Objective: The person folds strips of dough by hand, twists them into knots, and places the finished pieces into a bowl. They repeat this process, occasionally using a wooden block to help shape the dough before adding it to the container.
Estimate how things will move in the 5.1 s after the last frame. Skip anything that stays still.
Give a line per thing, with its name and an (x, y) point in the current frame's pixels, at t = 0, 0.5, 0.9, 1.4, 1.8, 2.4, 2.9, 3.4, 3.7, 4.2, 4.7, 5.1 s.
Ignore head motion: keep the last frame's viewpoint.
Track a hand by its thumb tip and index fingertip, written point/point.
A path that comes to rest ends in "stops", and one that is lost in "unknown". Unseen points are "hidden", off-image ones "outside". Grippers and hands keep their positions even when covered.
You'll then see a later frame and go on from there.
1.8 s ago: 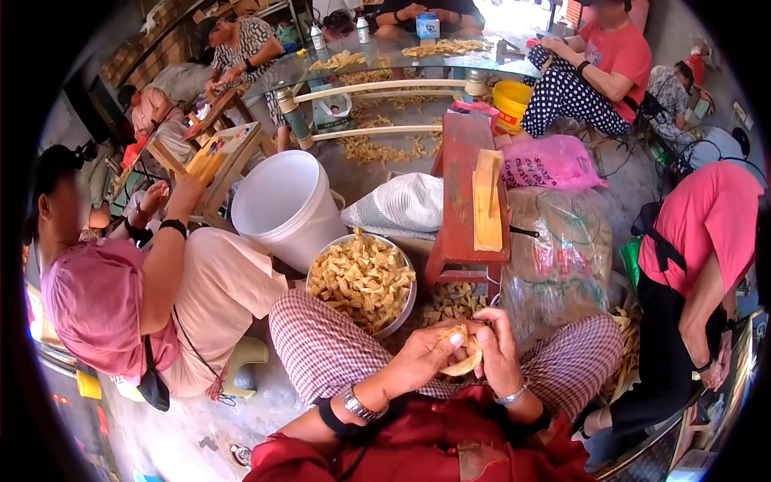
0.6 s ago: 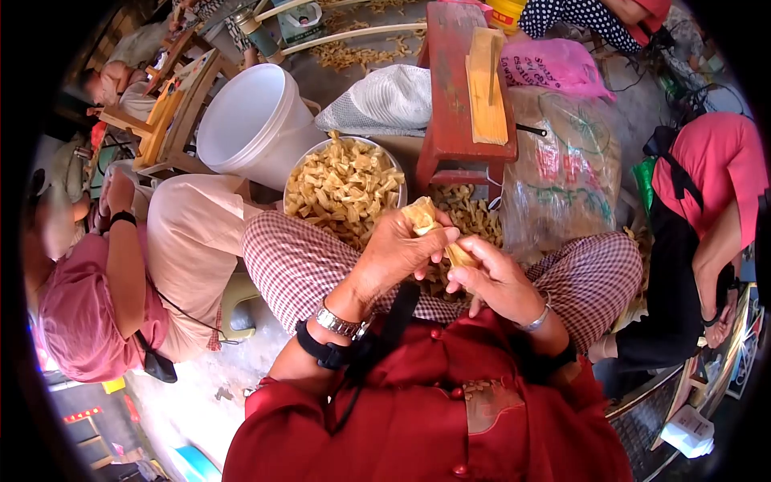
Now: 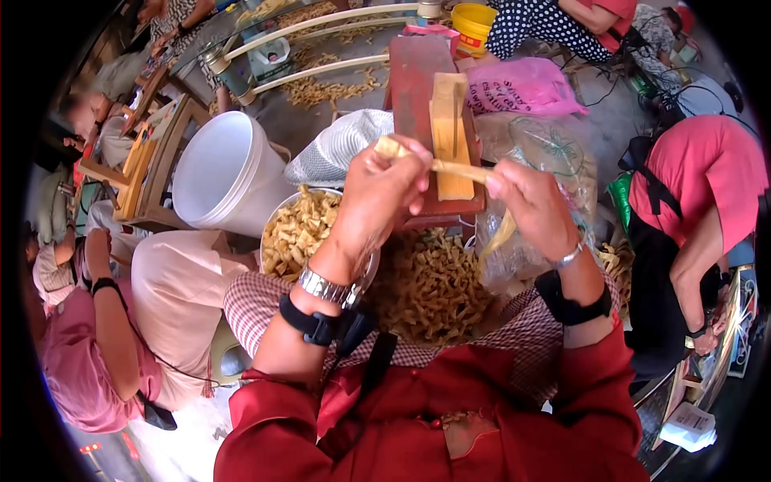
long yellow dough strip: (464, 171) (480, 143) (466, 228) (389, 364) (422, 368) (402, 366) (429, 355) (439, 379) (433, 375) (461, 347) (445, 336) (431, 319)
small yellow dough knot: hidden (411, 112) (425, 213) hidden hidden hidden hidden hidden hidden hidden hidden hidden
left hand: (425, 159)/(426, 155) (434, 115)/(432, 119) (431, 230)/(423, 227) (419, 292)/(426, 297) (403, 364)/(418, 350) (400, 355)/(406, 341) (434, 366)/(447, 334) (433, 352)/(463, 345) (438, 351)/(474, 355) (402, 317)/(447, 335) (363, 293)/(407, 310) (399, 298)/(410, 298)
right hand: (493, 179)/(502, 192) (488, 145)/(495, 149) (473, 242)/(471, 249) (367, 413)/(368, 404) (438, 318)/(417, 319) (415, 343)/(414, 343) (451, 327)/(438, 332) (499, 347)/(454, 307) (521, 322)/(471, 311) (516, 321)/(502, 332) (497, 331)/(502, 332) (460, 334)/(457, 325)

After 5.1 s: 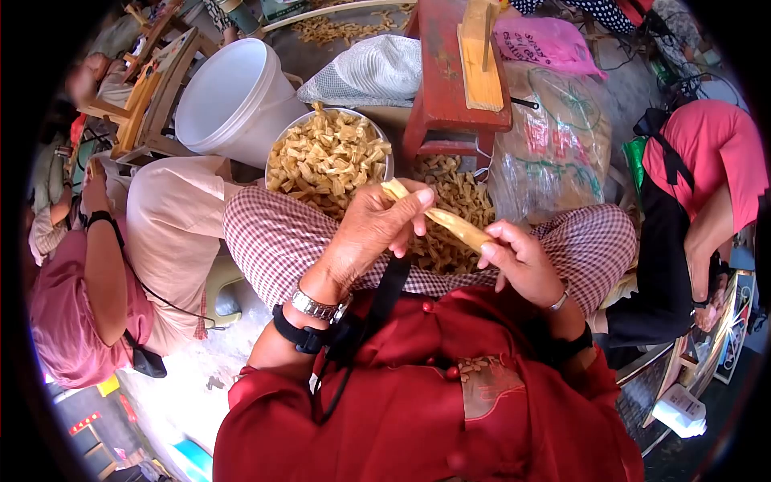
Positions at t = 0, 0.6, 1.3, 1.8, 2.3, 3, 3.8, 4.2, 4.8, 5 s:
long yellow dough strip: (455, 225) (460, 217) (523, 43) (532, 91) (407, 244) (422, 242) (422, 249) (438, 243) (438, 250) (455, 218)
left hand: (426, 192)/(434, 199) (433, 189)/(432, 186) (486, 16)/(484, 19) (473, 47)/(462, 59) (442, 219)/(447, 213) (426, 222)/(427, 244) (423, 242)/(408, 228) (445, 251)/(461, 204) (415, 205)/(453, 223) (377, 164)/(432, 183)
right hand: (485, 247)/(480, 240) (488, 234)/(493, 245) (540, 52)/(541, 56) (532, 89)/(528, 100) (409, 249)/(428, 247) (435, 202)/(416, 194) (427, 222)/(423, 234) (465, 223)/(448, 223) (494, 210)/(475, 213) (506, 212)/(501, 220)

